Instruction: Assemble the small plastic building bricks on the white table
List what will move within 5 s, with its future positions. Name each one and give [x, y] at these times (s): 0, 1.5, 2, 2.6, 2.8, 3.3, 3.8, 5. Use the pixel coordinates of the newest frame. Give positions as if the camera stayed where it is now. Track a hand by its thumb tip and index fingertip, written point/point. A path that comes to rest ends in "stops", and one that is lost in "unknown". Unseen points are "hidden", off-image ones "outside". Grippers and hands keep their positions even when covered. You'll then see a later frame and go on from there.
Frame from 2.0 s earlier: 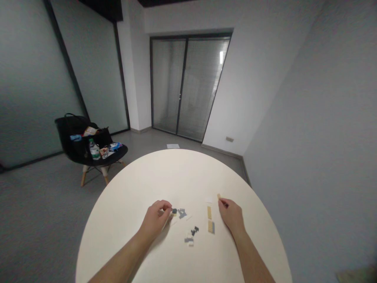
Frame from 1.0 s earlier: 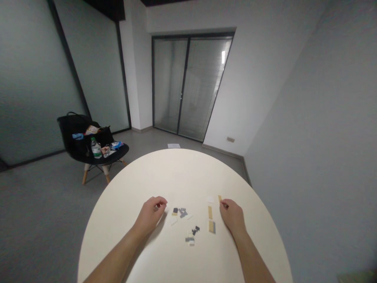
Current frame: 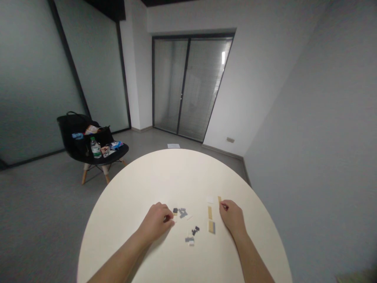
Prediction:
thin white plate: [174, 220] [178, 217] [179, 220] [225, 203] [225, 205] [224, 203] stops
left hand: [171, 220]/[172, 224] [174, 217]/[177, 219] [181, 222]/[177, 222] [176, 213]/[176, 216] [175, 214]/[176, 217] [176, 213]/[175, 216] [176, 213]/[177, 209] [173, 215]/[179, 207]
right hand: [222, 204]/[219, 205] [207, 207]/[204, 206] [184, 224]/[180, 224] [227, 201]/[227, 202] [228, 204]/[228, 206] [227, 203]/[224, 203] [228, 206]/[224, 203] [229, 204]/[224, 200]

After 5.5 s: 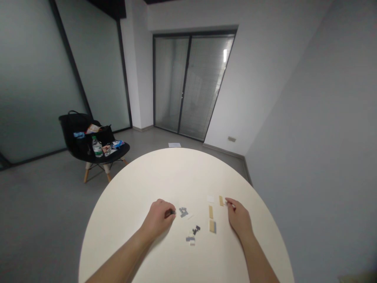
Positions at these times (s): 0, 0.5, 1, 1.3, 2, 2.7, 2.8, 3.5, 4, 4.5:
dark gray square plate: [173, 211] [177, 208] [184, 216] [185, 218] [197, 207] [224, 208] [224, 209] [225, 209] [225, 208] [222, 209]
left hand: [173, 215]/[177, 214] [175, 210]/[177, 210] [182, 217]/[175, 217] [183, 217]/[174, 217] [178, 211]/[176, 214] [177, 211]/[175, 214] [177, 211]/[176, 215] [174, 211]/[177, 213] [174, 216]/[177, 220] [183, 215]/[179, 215]
right hand: [230, 203]/[225, 199] [210, 206]/[207, 203] [188, 219]/[183, 215] [187, 221]/[182, 215] [200, 211]/[197, 207] [225, 208]/[225, 211] [224, 209]/[225, 212] [224, 207]/[225, 213] [224, 206]/[225, 212] [203, 210]/[200, 211]

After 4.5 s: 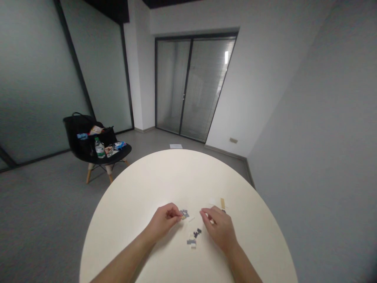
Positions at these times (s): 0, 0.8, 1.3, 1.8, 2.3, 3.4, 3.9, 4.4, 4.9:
small tan brick: [182, 217] [185, 220] [216, 206] [225, 219] [223, 220] stops
gray wedge plate: [186, 216] [186, 216] [186, 216] [186, 216] [186, 216] [180, 219] [179, 220] [180, 214] [181, 221]
left hand: [183, 218]/[179, 217] [184, 219]/[174, 219] [184, 218]/[176, 220] [184, 217]/[176, 221] [182, 217]/[175, 221] [180, 221]/[179, 228] [175, 224]/[179, 228] [178, 217]/[180, 214] [184, 220]/[173, 218]
right hand: [203, 212]/[201, 213] [188, 222]/[185, 222] [217, 207]/[217, 208] [228, 220]/[228, 222] [225, 222]/[230, 227] [224, 211]/[227, 222] [226, 208]/[227, 219] [226, 207]/[228, 218] [185, 228]/[185, 215]

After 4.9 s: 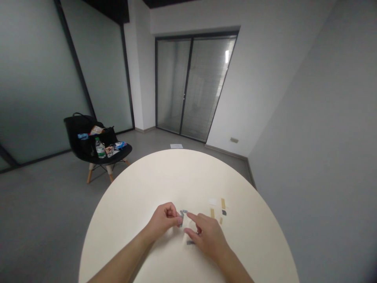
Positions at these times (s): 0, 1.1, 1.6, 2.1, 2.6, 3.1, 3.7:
gray wedge plate: [181, 221] [225, 218] [225, 231] stops
thin white plate: [191, 219] [191, 219] [191, 219] [188, 225] [185, 227] [185, 218] [188, 222]
left hand: [185, 220]/[174, 218] [184, 222]/[186, 222] [188, 235]/[191, 240] [182, 228]/[189, 228] [184, 229]/[184, 230] [182, 220]/[182, 220] [188, 224]/[183, 223]
right hand: [186, 229]/[186, 215] [226, 221]/[225, 216] [229, 239]/[226, 232] [228, 237]/[224, 230] [227, 236]/[224, 230] [213, 214]/[212, 216] [191, 223]/[188, 224]

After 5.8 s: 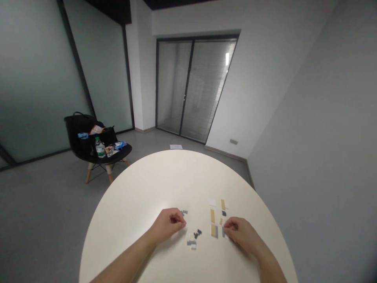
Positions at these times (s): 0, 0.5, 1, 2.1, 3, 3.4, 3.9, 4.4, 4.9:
small gray brick: [186, 211] [186, 211] [186, 211] hidden [182, 211] [183, 215] [184, 219] [198, 210] [205, 201]
left hand: [187, 225]/[183, 225] [186, 223]/[183, 224] [178, 216]/[184, 208] [180, 221]/[183, 222] [182, 213]/[179, 212] [184, 216]/[178, 214] [185, 220]/[179, 217] [182, 219]/[184, 220] [182, 221]/[184, 223]
right hand: [225, 230]/[225, 232] [222, 219]/[226, 233] [227, 217]/[227, 226] [228, 213]/[225, 212] [206, 216]/[202, 212] [187, 220]/[182, 213] [186, 222]/[183, 215] [200, 212]/[197, 207] [206, 202]/[203, 199]

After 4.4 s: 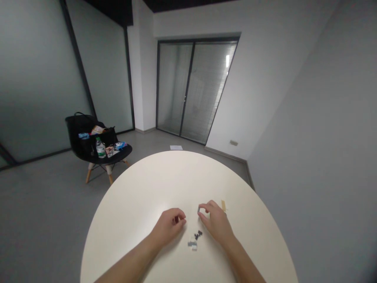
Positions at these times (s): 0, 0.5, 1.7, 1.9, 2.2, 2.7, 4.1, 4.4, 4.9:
small gray brick: [199, 211] [206, 202] stops
small gray brick: hidden hidden [179, 211] [180, 211] [183, 209] [204, 204] hidden [205, 200] [205, 200]
left hand: [183, 220]/[185, 220] [183, 222]/[185, 224] [181, 209]/[177, 208] [182, 210]/[178, 210] [182, 210]/[179, 211] [182, 211]/[180, 213] [189, 236]/[199, 242] [189, 242]/[193, 245] [184, 239]/[189, 243]
right hand: [201, 213]/[197, 208] [206, 202]/[204, 200] [182, 215]/[180, 209] [182, 216]/[180, 210] [186, 213]/[183, 207] [205, 205]/[202, 206] [206, 201]/[204, 199] [210, 200]/[208, 197] [213, 199]/[210, 199]

